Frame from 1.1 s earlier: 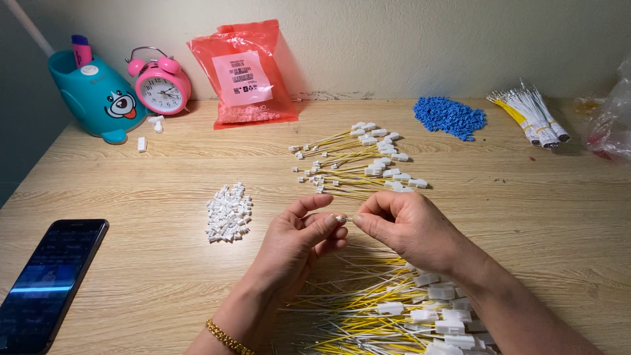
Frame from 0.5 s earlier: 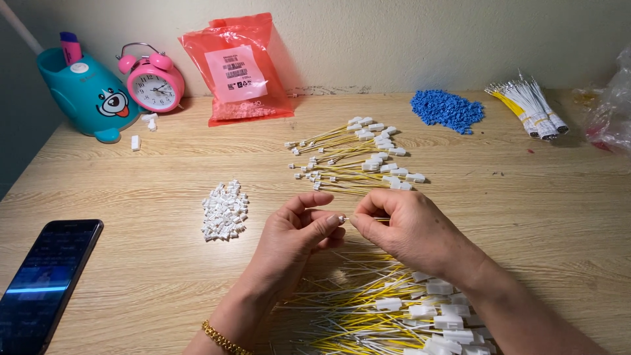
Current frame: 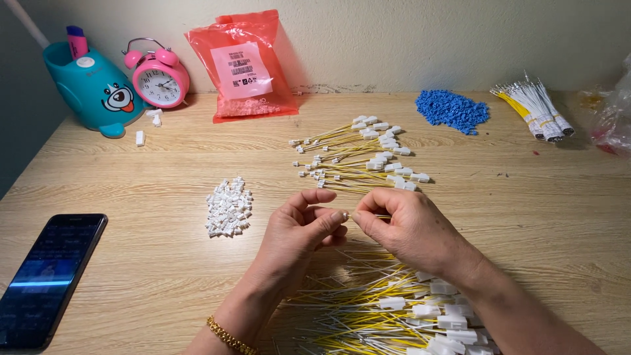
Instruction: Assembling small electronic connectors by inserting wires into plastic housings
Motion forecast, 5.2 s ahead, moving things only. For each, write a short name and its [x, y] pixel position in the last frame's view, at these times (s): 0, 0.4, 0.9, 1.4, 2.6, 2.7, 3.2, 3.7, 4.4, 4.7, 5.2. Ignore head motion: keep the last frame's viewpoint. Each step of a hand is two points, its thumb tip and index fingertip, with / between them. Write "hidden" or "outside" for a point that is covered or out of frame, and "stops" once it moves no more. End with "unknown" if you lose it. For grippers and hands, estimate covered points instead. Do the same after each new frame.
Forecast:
yellow wire pair with white plug: [382, 216] [379, 215] [379, 216] [377, 215] [360, 204] [361, 202] [365, 198] [361, 196] [368, 195] stops
small white connector housing: [345, 215] [343, 212] [343, 211] [344, 211] [320, 202] [318, 201] [317, 205] [311, 200] hidden hidden hidden
left hand: [341, 213]/[332, 198] [340, 211]/[330, 196] [340, 211]/[330, 195] [339, 211]/[333, 199] [314, 202]/[311, 187] [314, 203]/[312, 188] [313, 205]/[312, 191] [305, 199]/[305, 186] [319, 204]/[322, 186] [319, 196]/[319, 180] [326, 202]/[329, 186]
right hand: [357, 218]/[359, 223] [354, 216]/[354, 222] [355, 216]/[352, 221] [351, 215]/[351, 219] [385, 212]/[378, 217] [392, 209]/[385, 213] [402, 196]/[393, 176] [393, 203]/[387, 175] [419, 246]/[414, 245] outside outside

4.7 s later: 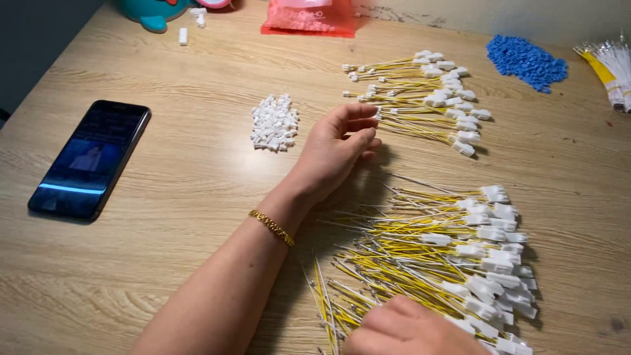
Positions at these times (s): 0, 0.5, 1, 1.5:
left hand: [373, 130]/[376, 113] [378, 138]/[384, 122] [395, 234]/[411, 217] [357, 321]/[345, 312]
right hand: outside/[362, 353] [321, 345]/[343, 343] outside/[403, 339] outside/[412, 341]

